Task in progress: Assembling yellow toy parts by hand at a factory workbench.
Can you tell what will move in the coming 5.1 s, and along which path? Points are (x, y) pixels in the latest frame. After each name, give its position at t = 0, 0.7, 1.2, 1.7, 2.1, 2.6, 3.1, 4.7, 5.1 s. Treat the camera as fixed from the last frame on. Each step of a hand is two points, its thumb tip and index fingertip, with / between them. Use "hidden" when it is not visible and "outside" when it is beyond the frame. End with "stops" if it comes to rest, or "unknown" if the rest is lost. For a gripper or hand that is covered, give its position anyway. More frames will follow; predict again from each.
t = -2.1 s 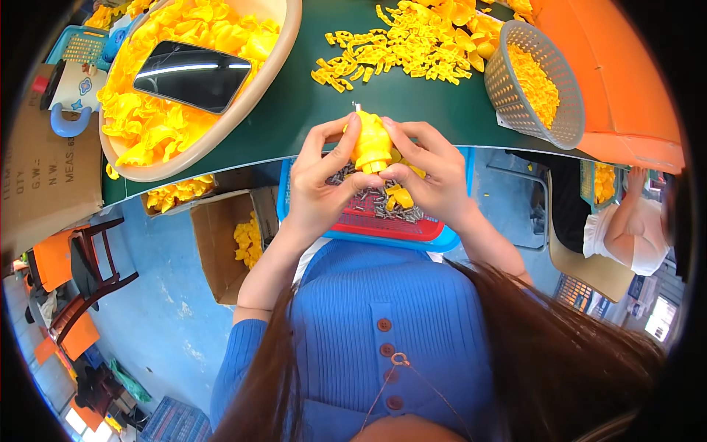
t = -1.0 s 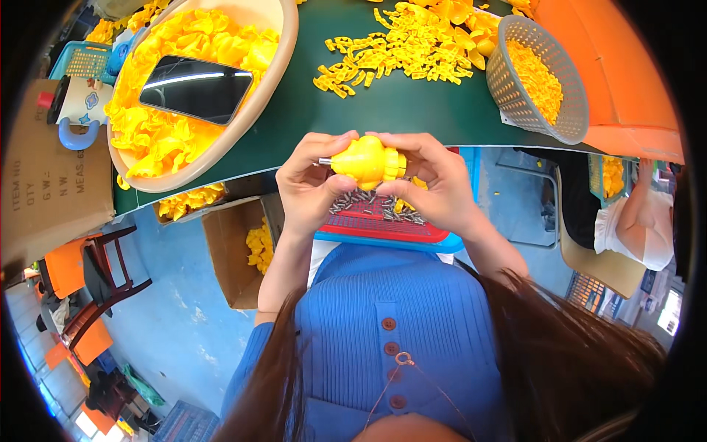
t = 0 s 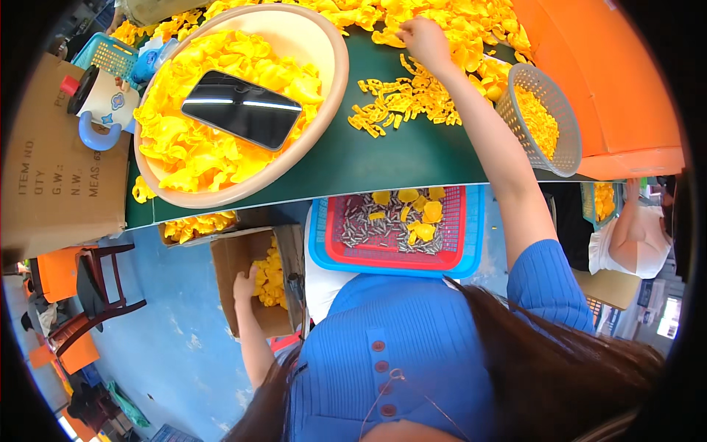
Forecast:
yellow toy half-shell: (389, 36) (374, 189) (366, 187) (395, 197) (399, 199) (386, 202) (358, 205) (407, 196) (401, 191)
small yellow plastic clip: hidden hidden (422, 165) (396, 180) (394, 179) hidden hidden hidden hidden
left hand: (253, 268)/(243, 273) (340, 180)/(362, 157) (328, 175)/(370, 165) (359, 180)/(398, 182) (367, 180)/(397, 197) (356, 179)/(383, 198) (327, 181)/(364, 183) (380, 177)/(402, 194) (378, 178)/(397, 189)
right hand: (399, 37)/(401, 30) (403, 152)/(399, 140) (422, 192)/(427, 172) (412, 187)/(406, 178) (410, 187)/(404, 179) (412, 198)/(399, 186) (373, 244)/(365, 237) (408, 175)/(406, 173) (399, 172)/(397, 169)

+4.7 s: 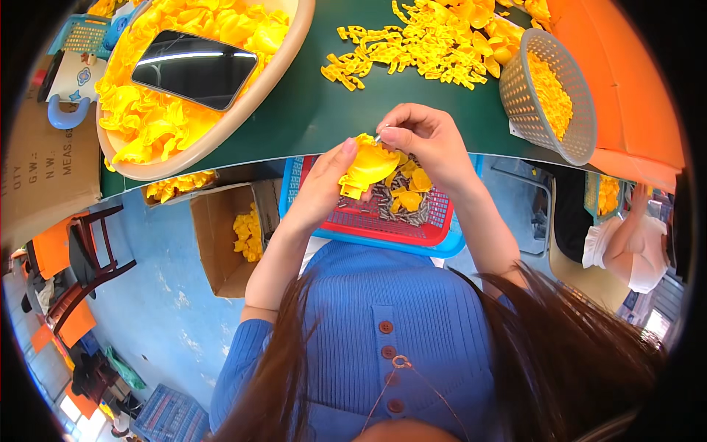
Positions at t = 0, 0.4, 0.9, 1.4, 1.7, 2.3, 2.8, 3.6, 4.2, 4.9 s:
yellow toy half-shell: (368, 166) (365, 161) (383, 151) (385, 142) (381, 142) (365, 145) (353, 144) (341, 145) (375, 160) (366, 153)
small metal pin: (378, 138) (367, 133) (396, 120) (400, 114) (398, 116) (387, 117) (377, 123) (371, 125) hidden hidden
small rounded yellow plastic piece: hidden hidden hidden hidden hidden hidden hidden hidden (396, 130) (373, 138)
left hand: (350, 136)/(378, 156) (348, 137)/(373, 150) (273, 126)/(230, 82) (401, 196)/(354, 85) (405, 177)/(373, 98) (382, 172)/(358, 111) (353, 157)/(349, 118) (338, 158)/(333, 124) (362, 157)/(365, 138) (354, 150)/(359, 135)
right hand: (384, 136)/(383, 133) (375, 131)/(373, 128) (404, 118)/(397, 117) (412, 113)/(404, 111) (406, 118)/(403, 115) (394, 117)/(394, 117) (381, 121)/(381, 126) (400, 150)/(400, 141) (406, 130)/(407, 112) (388, 134)/(384, 126)

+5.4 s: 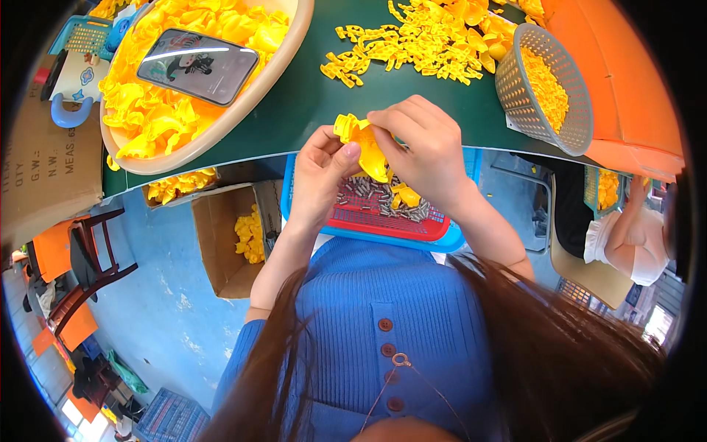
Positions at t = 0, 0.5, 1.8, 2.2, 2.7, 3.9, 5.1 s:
yellow toy half-shell: (363, 146) (362, 145) (365, 147) (366, 121) (357, 131) (323, 154) (322, 162)
small metal pin: hidden hidden hidden (374, 152) (356, 164) (302, 181) (303, 189)
left hand: (353, 143)/(356, 130) (354, 144)/(354, 135) (356, 156)/(349, 115) (379, 171)/(325, 96) (382, 169)/(334, 107) (329, 190)/(316, 121) (331, 197)/(313, 130)
right hand: (381, 127)/(379, 121) (379, 129)/(379, 123) (377, 136)/(360, 112) (389, 109)/(372, 89) (388, 120)/(372, 109) outside outside

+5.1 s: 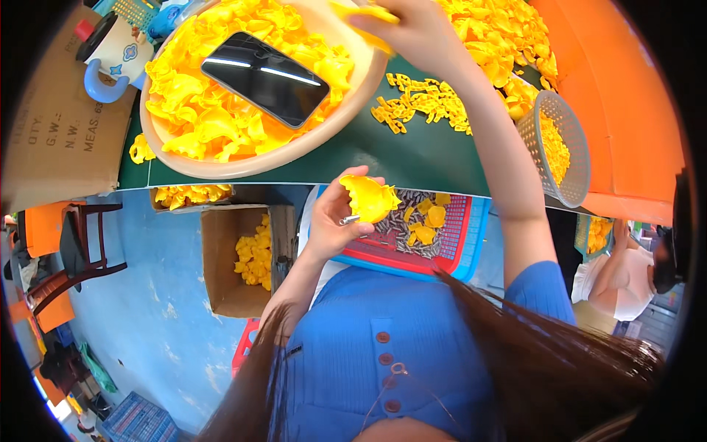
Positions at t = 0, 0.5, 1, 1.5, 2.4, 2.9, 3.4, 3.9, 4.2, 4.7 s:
yellow toy half-shell: (370, 198) (409, 189) (408, 189) (409, 184) (410, 184) (412, 185) (414, 187) (415, 186) (420, 185) (418, 198)
small metal pin: (349, 220) (388, 206) (387, 203) (402, 204) (404, 200) (408, 201) (409, 205) (410, 204) (412, 196) (424, 191)
matching yellow toy half-shell: (367, 22) (443, 160) (446, 163) (428, 183) (423, 181) (424, 183) stops
left hand: (377, 230)/(363, 166) (415, 219)/(405, 160) (415, 216)/(402, 158) (426, 216)/(407, 152) (427, 216)/(405, 154) (426, 219)/(405, 151) (426, 223)/(409, 151) (427, 225)/(408, 156) (434, 214)/(420, 162) (415, 202)/(415, 176)
right hand: (362, 34)/(364, 14) (459, 169)/(458, 138) (454, 179)/(454, 154) (426, 203)/(428, 165) (424, 202)/(423, 167) (424, 204)/(425, 169) (424, 207)/(424, 174) (426, 205)/(426, 171) (429, 204)/(428, 169) (419, 217)/(426, 174)

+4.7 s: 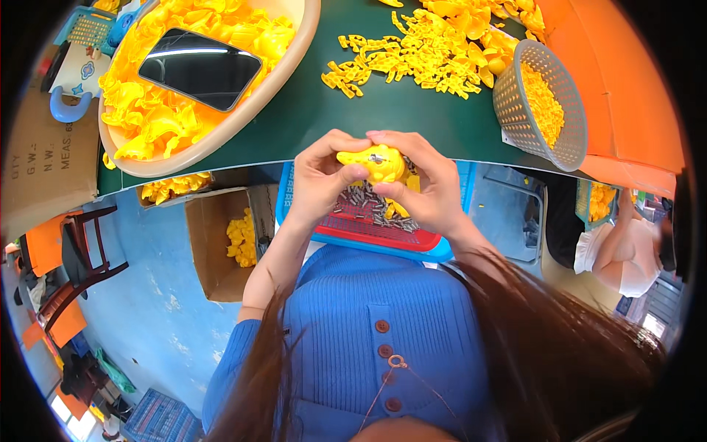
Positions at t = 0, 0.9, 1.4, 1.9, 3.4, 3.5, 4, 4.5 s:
yellow toy half-shell: (372, 167) (374, 181) (373, 177) (281, 209) hidden hidden hidden hidden
small metal pin: (378, 158) (332, 174) (333, 173) hidden hidden hidden hidden hidden
matching yellow toy half-shell: (377, 156) (375, 167) (374, 163) (284, 200) hidden hidden hidden hidden
yellow toy half-shell: hidden hidden hidden outside (334, 161) (328, 162) (344, 155) (346, 155)
small yellow plastic clip: hidden hidden hidden hidden hidden (357, 89) (416, 113) (398, 117)
left hand: (369, 172)/(366, 142) (372, 202)/(367, 146) (378, 200)/(366, 143) (272, 218)/(274, 184) (313, 168)/(321, 128) (326, 185)/(315, 129) (351, 179)/(336, 123) (349, 181)/(334, 120)
right hand: (377, 188)/(378, 139) (385, 204)/(391, 153) (388, 198)/(389, 151) (370, 182)/(357, 150) (362, 94)/(365, 87) (367, 93)/(369, 87) (408, 116)/(410, 109) (407, 121)/(400, 110)

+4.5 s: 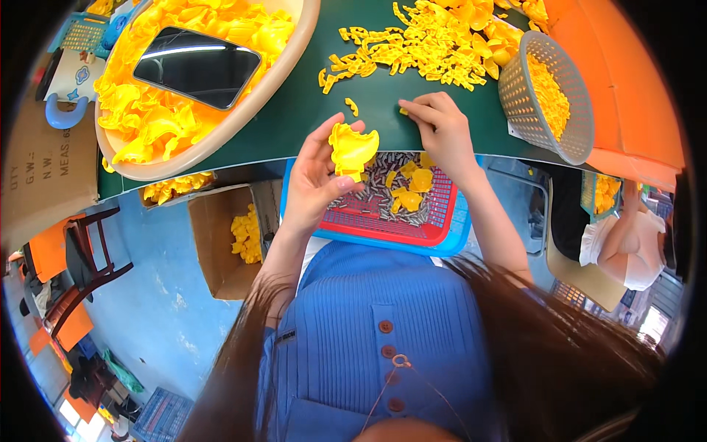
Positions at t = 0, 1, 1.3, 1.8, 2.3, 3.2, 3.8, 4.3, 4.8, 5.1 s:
yellow toy half-shell: (352, 150) (360, 153) (360, 156) (316, 151) (320, 155) (372, 175) (359, 164) (353, 165) (359, 152) (333, 147)
small yellow plastic clip: (403, 110) (365, 133) hidden hidden hidden hidden hidden hidden hidden hidden
small metal pin: hidden hidden hidden hidden hidden (386, 147) (382, 144) (383, 151) (392, 147) (371, 138)
left hand: (356, 178)/(339, 115) (364, 183)/(349, 118) (361, 182)/(346, 124) (309, 184)/(301, 124) (314, 188)/(309, 125) (339, 195)/(362, 141) (364, 177)/(355, 132) (350, 173)/(354, 136) (352, 165)/(358, 129) (326, 156)/(334, 125)
right hand: (413, 115)/(405, 104) (391, 151)/(375, 134) (395, 157)/(378, 134) (333, 204)/(327, 195) (364, 195)/(356, 183) (398, 149)/(391, 140) (394, 149)/(389, 140) (389, 157)/(388, 148) (398, 160)/(395, 147) (410, 177)/(406, 173)

